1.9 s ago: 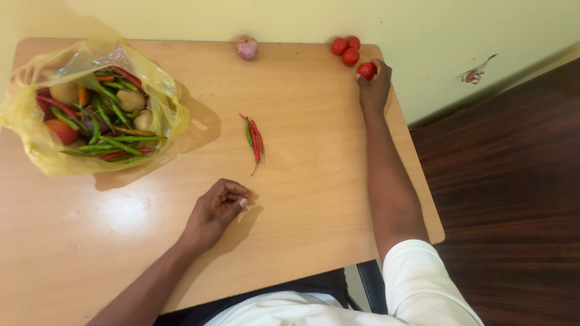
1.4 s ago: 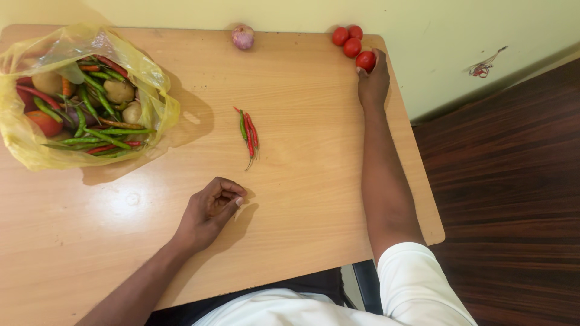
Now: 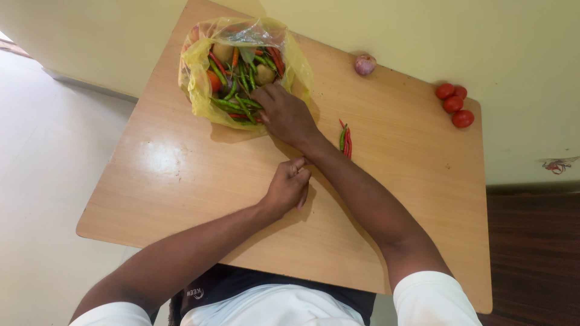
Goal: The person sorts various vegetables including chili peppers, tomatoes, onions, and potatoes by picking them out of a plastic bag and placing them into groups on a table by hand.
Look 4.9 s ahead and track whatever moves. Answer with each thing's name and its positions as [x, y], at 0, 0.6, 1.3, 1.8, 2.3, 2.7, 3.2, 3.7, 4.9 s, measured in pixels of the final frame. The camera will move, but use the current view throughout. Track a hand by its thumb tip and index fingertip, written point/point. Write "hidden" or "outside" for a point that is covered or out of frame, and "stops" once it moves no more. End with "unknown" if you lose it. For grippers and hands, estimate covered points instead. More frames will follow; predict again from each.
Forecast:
green chili pepper: [253, 104] [321, 116] [320, 169] [336, 177] [345, 173] [350, 176] [342, 173] [340, 175] [348, 170]
yellow-brown chili pepper: hidden hidden [312, 169] [289, 166] [310, 171] [304, 163] [303, 164] [301, 167] [297, 170]
left hand: [307, 171]/[321, 162] [318, 172]/[325, 170] [326, 180]/[325, 187] [296, 148]/[302, 151] [326, 185]/[325, 185] [325, 183]/[328, 187] [329, 191]/[325, 187] [329, 193]/[322, 189] [326, 182]/[326, 190]
right hand: [258, 115]/[254, 96] [321, 123]/[318, 116] [324, 191]/[318, 183] [338, 186]/[342, 181] [348, 181]/[348, 175] [336, 187]/[329, 182] [359, 174]/[351, 173] [358, 174]/[351, 172] [337, 185]/[329, 180]

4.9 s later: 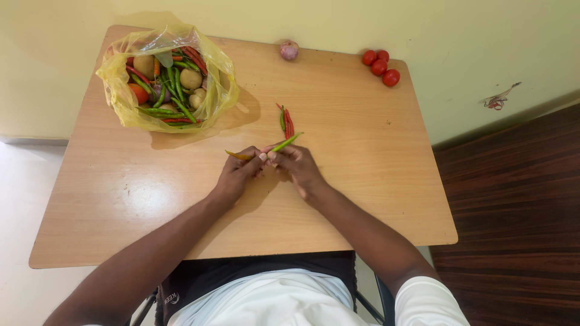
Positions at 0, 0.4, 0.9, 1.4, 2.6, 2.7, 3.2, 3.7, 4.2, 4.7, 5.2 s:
green chili pepper: [286, 142] [282, 139] [276, 136] [278, 138] [281, 137] [283, 137] [281, 138] [286, 147] stops
yellow-brown chili pepper: [239, 156] [237, 155] [231, 155] [230, 160] stops
left hand: [262, 156]/[266, 164] [267, 159]/[265, 165] [269, 161]/[262, 161] [265, 160]/[262, 163] [264, 158]/[267, 157] [267, 159]/[266, 160] [266, 162]/[262, 161] stops
right hand: [272, 155]/[266, 154] [272, 152]/[266, 154] [270, 155]/[264, 155] [269, 158]/[263, 157] [270, 156]/[259, 155] [271, 153]/[265, 154] [268, 155]/[262, 156] [307, 127]/[299, 127] [288, 137]/[276, 143] [273, 151]/[265, 154] [274, 151]/[271, 150]

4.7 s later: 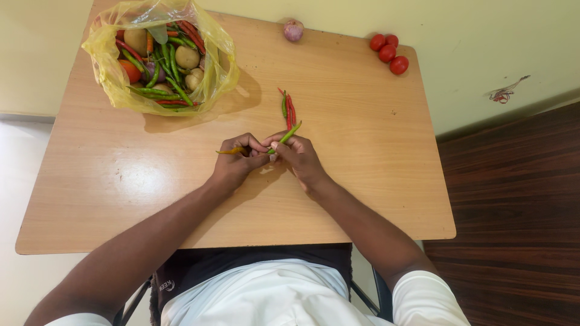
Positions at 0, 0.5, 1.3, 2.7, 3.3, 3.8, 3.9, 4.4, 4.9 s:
green chili pepper: [287, 136] [286, 135] [301, 108] [295, 107] stops
yellow-brown chili pepper: [234, 150] [232, 151] [244, 137] [279, 129] [279, 140] stops
left hand: [271, 156]/[265, 154] [270, 154]/[264, 155] [256, 153]/[256, 133] [268, 150]/[272, 152] [266, 152]/[272, 153] [267, 150]/[273, 148] [268, 155]/[270, 153] stops
right hand: [275, 141]/[267, 143] [277, 140]/[274, 140] [298, 123]/[308, 109] [274, 138]/[271, 139] [287, 128]/[283, 131] [269, 149]/[263, 146] [283, 134]/[280, 131] [294, 125]/[285, 128] [297, 125]/[279, 130]

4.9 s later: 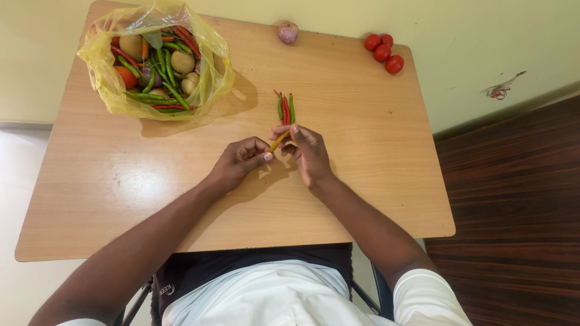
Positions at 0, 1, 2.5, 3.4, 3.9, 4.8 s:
left hand: [269, 156]/[270, 156] [262, 148]/[265, 146] [267, 156]/[257, 138] stops
right hand: [294, 127]/[277, 132] [286, 133]/[275, 136] [295, 124]/[284, 126] [269, 150]/[268, 146] [282, 136]/[277, 135] [276, 138]/[271, 135]

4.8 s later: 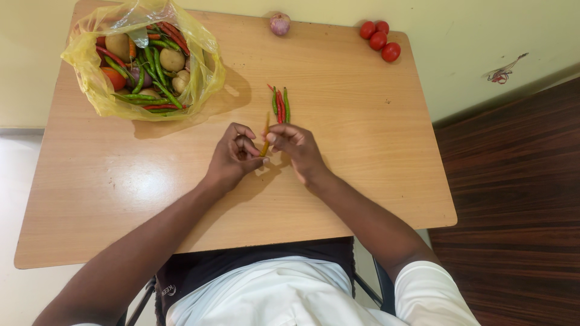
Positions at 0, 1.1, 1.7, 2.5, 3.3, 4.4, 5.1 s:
yellow-brown chili pepper: [266, 139] [294, 109] [294, 102] [290, 104] stops
left hand: [266, 160]/[253, 138] [266, 154]/[262, 149] [267, 154]/[263, 150] [268, 156]/[264, 152] [266, 157]/[262, 152] [237, 140]/[229, 134] [239, 143]/[232, 136]
right hand: [270, 136]/[265, 132] [298, 111]/[299, 102] [295, 114]/[297, 104] [295, 109]/[293, 103] [298, 109]/[292, 101] [158, 41]/[154, 32] [177, 60]/[178, 51]

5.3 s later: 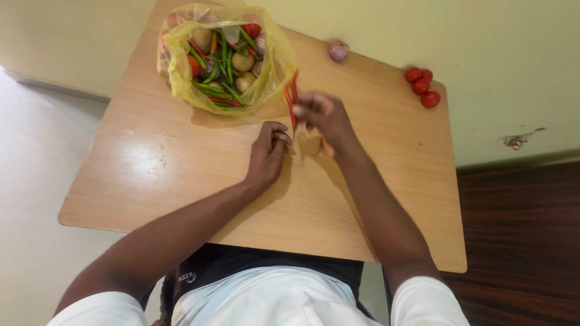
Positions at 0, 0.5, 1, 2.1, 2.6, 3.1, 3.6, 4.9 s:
long red chili pepper: [295, 98] [317, 140] [331, 141] [332, 143] [332, 145] [334, 149] [336, 152] [333, 141]
curled orange-red chili pepper: [289, 101] [311, 142] [299, 139] [295, 146] [306, 152] [311, 159] [314, 164] [294, 137]
left hand: [281, 136]/[284, 128] [309, 162]/[311, 149] [308, 156]/[306, 149] [307, 161]/[299, 152] [310, 164]/[299, 155] [312, 170]/[304, 158] [312, 172]/[305, 162] [307, 155]/[304, 147]
right hand: [297, 111]/[295, 103] [315, 151]/[314, 142] [327, 147]/[323, 139] [334, 143]/[327, 144] [333, 144]/[326, 147] [339, 145]/[327, 146] [358, 137]/[338, 140] [318, 153]/[311, 150]

